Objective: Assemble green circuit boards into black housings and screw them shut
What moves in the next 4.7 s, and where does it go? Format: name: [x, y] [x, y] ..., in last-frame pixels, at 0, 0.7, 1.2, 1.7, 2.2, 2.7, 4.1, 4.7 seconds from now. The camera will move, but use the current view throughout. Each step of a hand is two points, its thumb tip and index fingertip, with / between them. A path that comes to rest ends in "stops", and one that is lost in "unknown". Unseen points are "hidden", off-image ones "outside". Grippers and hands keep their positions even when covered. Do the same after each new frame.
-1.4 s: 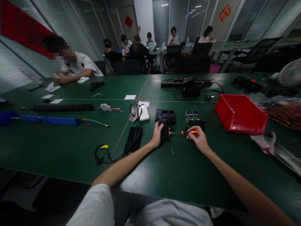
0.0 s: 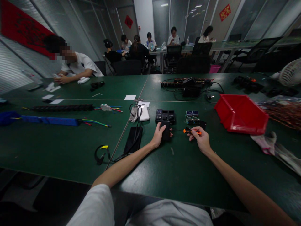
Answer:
left hand: [165, 125]/[166, 124] [170, 130]/[166, 124] [172, 132]/[165, 123] stops

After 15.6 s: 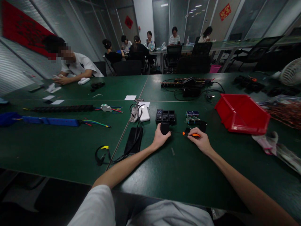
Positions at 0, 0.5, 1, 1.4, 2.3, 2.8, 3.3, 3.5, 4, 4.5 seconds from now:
right hand: [189, 136]/[189, 134] [192, 133]/[189, 131] [190, 136]/[191, 133] [191, 133]/[190, 132] [192, 132]/[191, 130] [192, 133]/[193, 127] [192, 132]/[192, 129] [191, 133]/[193, 128] [192, 133]/[194, 129] [191, 132]/[189, 130]

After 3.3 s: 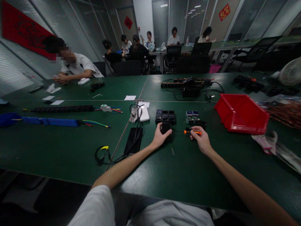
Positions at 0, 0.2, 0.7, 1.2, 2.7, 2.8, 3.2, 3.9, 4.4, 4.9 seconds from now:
black housing: [166, 129] [166, 129] [166, 129] [169, 133] [173, 137] stops
orange and black screwdriver: [190, 132] [190, 132] [190, 131] [190, 133] [184, 137] stops
left hand: [171, 131]/[166, 125] [171, 130]/[166, 124] [171, 130]/[167, 125] [174, 133]/[169, 125] [178, 137]/[175, 129] stops
right hand: [191, 132]/[192, 129] [191, 133]/[192, 128] [192, 133]/[193, 129] [190, 132]/[189, 130] [176, 151]/[179, 129] stops

